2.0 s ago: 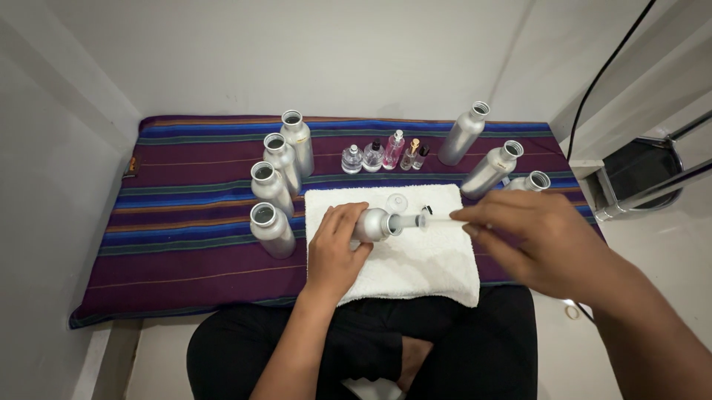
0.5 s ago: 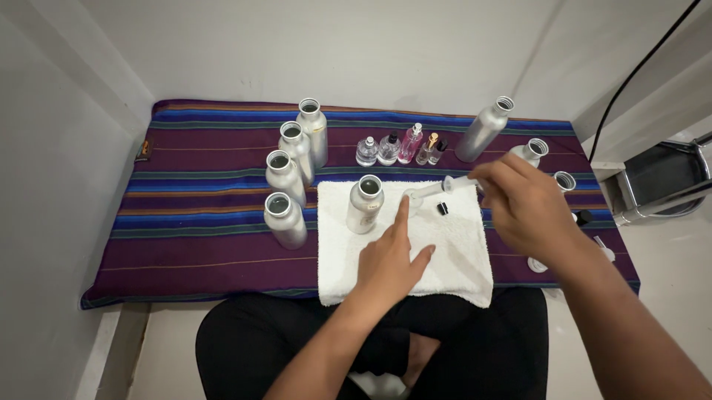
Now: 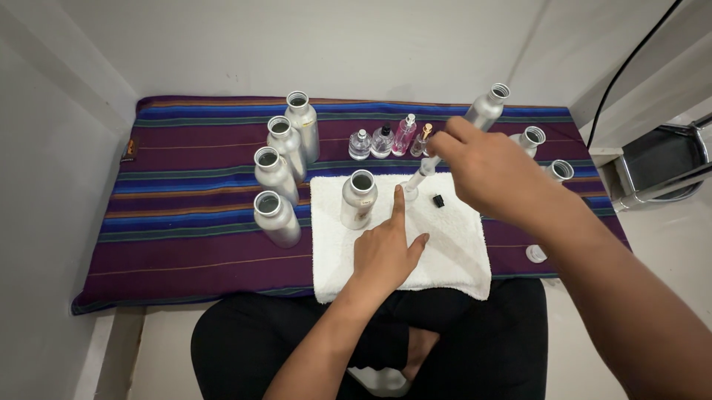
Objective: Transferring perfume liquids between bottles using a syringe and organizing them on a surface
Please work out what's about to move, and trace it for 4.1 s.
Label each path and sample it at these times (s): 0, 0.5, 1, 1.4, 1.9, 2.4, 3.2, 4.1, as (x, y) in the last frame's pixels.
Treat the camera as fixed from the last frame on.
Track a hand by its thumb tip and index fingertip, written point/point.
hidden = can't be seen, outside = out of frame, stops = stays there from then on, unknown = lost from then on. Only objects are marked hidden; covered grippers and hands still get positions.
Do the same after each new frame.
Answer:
aluminium bottle with dark label: (357, 200) (357, 200) (357, 200) (357, 200) (357, 200) (357, 200) (362, 203) (552, 226)
clear plastic syringe: (426, 169) (422, 170) (426, 163) (421, 167) (421, 169) (421, 173) (464, 208) (465, 204)
left hand: (423, 241)/(394, 189) (424, 241)/(395, 189) (425, 240)/(394, 189) (425, 239)/(390, 191) (424, 239)/(390, 191) (425, 240)/(390, 192) (378, 217)/(346, 189) (411, 259)/(391, 229)
right hand: (456, 155)/(444, 156) (425, 159)/(420, 132) (420, 175)/(429, 125) (417, 176)/(423, 130) (418, 171)/(419, 133) (421, 173)/(418, 144) (450, 208)/(460, 202) (571, 217)/(577, 205)

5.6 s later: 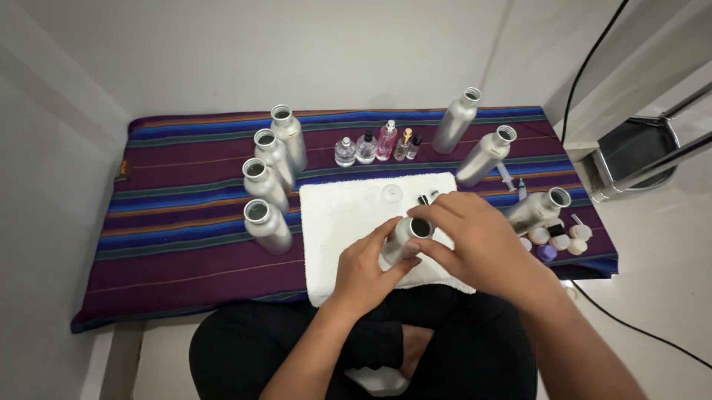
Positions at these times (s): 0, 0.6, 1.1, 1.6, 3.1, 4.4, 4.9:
clear plastic syringe: (436, 197) (451, 209) (442, 213) hidden (407, 212) (437, 202) (452, 199)
aluminium bottle: (405, 240) (392, 233) (401, 231) (401, 231) (401, 231) (398, 233) (379, 226)
left hand: (417, 265)/(398, 218) (407, 258)/(376, 212) (400, 223)/(378, 194) (366, 221)/(355, 203) (400, 211)/(403, 167) (412, 254)/(386, 210) (391, 241)/(367, 209)
right hand: (415, 244)/(410, 215) (455, 229)/(451, 217) (470, 204)/(475, 194) (428, 241)/(415, 226) (404, 215)/(398, 200) (455, 199)/(451, 188) (501, 192)/(498, 185)

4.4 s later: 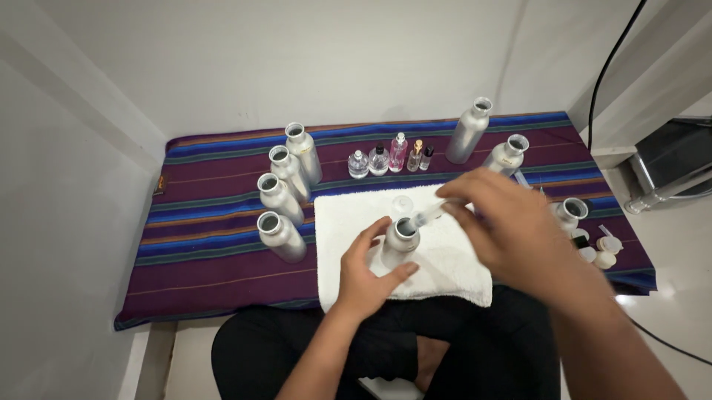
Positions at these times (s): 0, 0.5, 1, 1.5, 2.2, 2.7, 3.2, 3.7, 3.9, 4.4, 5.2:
clear plastic syringe: (427, 213) (440, 211) (434, 193) (414, 184) (409, 186) (410, 185) (410, 185) (461, 197) (455, 215) (452, 211) (448, 206)
aluminium bottle: (399, 243) (383, 236) (354, 209) stops
frosted glass perfume bottle: (402, 207) (402, 207) (402, 207) (402, 207) (402, 207) (402, 207) (402, 207) (402, 207) (404, 211) (412, 248) (405, 248)
black spray cap: (435, 212) (435, 212) (435, 212) (435, 212) (435, 212) (435, 212) (435, 212) (435, 212) (435, 212) (440, 212) (421, 238)
left hand: (414, 264)/(389, 220) (395, 251)/(371, 219) (373, 238)/(328, 208) (420, 239)/(397, 201) (419, 239)/(396, 200) (421, 240)/(397, 202) (421, 239)/(398, 201) (414, 228)/(384, 200) (412, 220)/(389, 205) (425, 252)/(406, 236) (418, 254)/(400, 231)
right hand: (444, 211)/(440, 200) (488, 204)/(484, 197) (474, 183)/(469, 176) (430, 168)/(418, 156) (414, 172)/(403, 161) (415, 175)/(402, 164) (412, 175)/(400, 165) (475, 213)/(478, 215) (460, 229)/(464, 230) (440, 216)/(440, 204) (426, 241)/(416, 234)

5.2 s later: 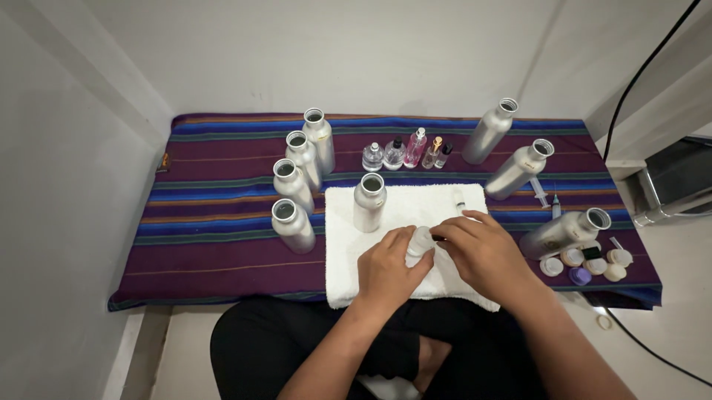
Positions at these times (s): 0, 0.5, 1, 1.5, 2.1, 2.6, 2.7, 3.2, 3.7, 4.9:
aluminium bottle: (369, 202) (369, 202) (369, 202) (369, 202) (369, 202) (369, 202) (369, 202) (369, 202) (369, 202) (413, 234)
frosted glass perfume bottle: (419, 246) (419, 252) (427, 250) (437, 264) (497, 252) (484, 223) (481, 226) (489, 238) (478, 241) hidden
black spray cap: (437, 237) (439, 239) (440, 241) (452, 247) (501, 227) (486, 205) (482, 207) (492, 221) (480, 224) hidden
left hand: (432, 253)/(414, 228) (429, 256)/(415, 232) (434, 256)/(420, 235) (432, 259)/(439, 255) (438, 276)/(414, 228) (486, 308)/(431, 215) (512, 326)/(452, 224) (469, 272)/(428, 203) (471, 284)/(438, 218) (424, 247)/(400, 215)
right hand: (442, 241)/(432, 233) (428, 235)/(446, 241) (439, 234)/(442, 244) (451, 262)/(431, 222) (496, 245)/(503, 214) (475, 218)/(481, 197) (470, 220)/(477, 201) (478, 228)/(491, 211) (462, 235)/(475, 216) (416, 240)/(416, 196)

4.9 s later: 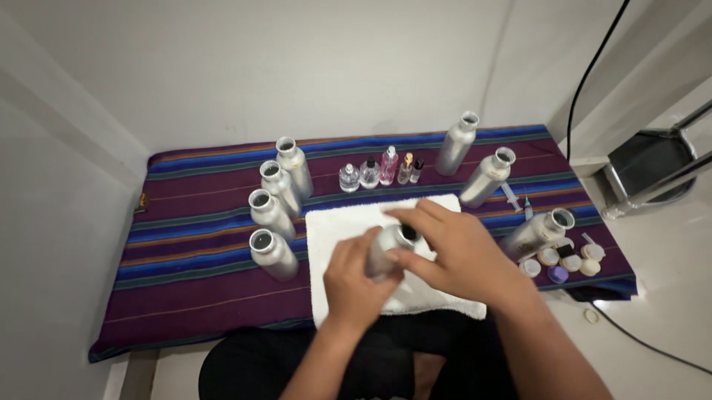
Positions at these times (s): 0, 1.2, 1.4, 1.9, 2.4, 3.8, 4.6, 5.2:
aluminium bottle: (390, 249) (510, 208) stops
frosted glass perfume bottle: hidden (377, 238) (344, 209) (333, 193) (327, 180) stops
black spray cap: hidden (380, 228) (346, 200) (332, 183) (326, 169) stops
round clear glass perfume bottle: (349, 180) (349, 180) (349, 180) (349, 180) (349, 180) (391, 268) (386, 249) (387, 247)
silver spray cap: (349, 168) (349, 168) (349, 168) (349, 168) (349, 168) (411, 261) (452, 224) (448, 231)
left hand: (403, 260)/(377, 231) (386, 245)/(372, 223) (356, 215)/(338, 196) (353, 199)/(328, 195) (359, 204)/(338, 191) (403, 268)/(395, 249) (396, 259)/(377, 236) (393, 260)/(378, 234)
right hand: (391, 255)/(387, 212) (509, 207)/(531, 169) (439, 259)/(445, 242) (426, 264)/(431, 249) (426, 263)/(429, 251) (412, 262)/(409, 260) (447, 225)/(452, 220) (433, 273)/(429, 251)

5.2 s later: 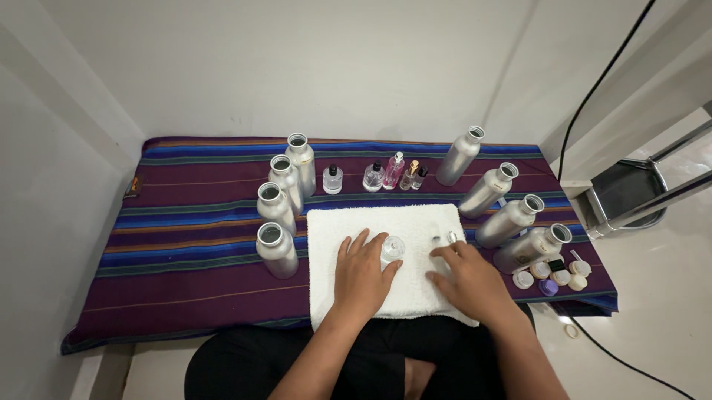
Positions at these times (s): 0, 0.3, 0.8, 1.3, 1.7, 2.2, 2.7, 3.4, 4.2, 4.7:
clear plastic syringe: (437, 243) (431, 252) (443, 244) (425, 237) (412, 231) (406, 239) (438, 239) (440, 246) (467, 195) (412, 178)
aluminium bottle: (277, 250) (277, 250) (277, 250) (277, 250) (277, 250) (277, 250) (277, 250) (315, 246) (397, 207) (400, 206)
left hand: (398, 262)/(383, 236) (396, 261)/(383, 236) (396, 262)/(386, 235) (398, 265)/(387, 236) (396, 265)/(385, 238) (400, 261)/(386, 236) (323, 279)/(308, 289) (341, 259)/(304, 233) (410, 227)/(378, 172) (409, 171)/(413, 142)
right hand: (435, 278)/(431, 256) (427, 296)/(423, 264) (484, 243)/(446, 236) (441, 224)/(422, 226) (419, 215)/(410, 219) (412, 229)/(405, 228) (460, 244)/(456, 235) (450, 247)/(453, 232) (484, 190)/(492, 184) (417, 173)/(423, 163)

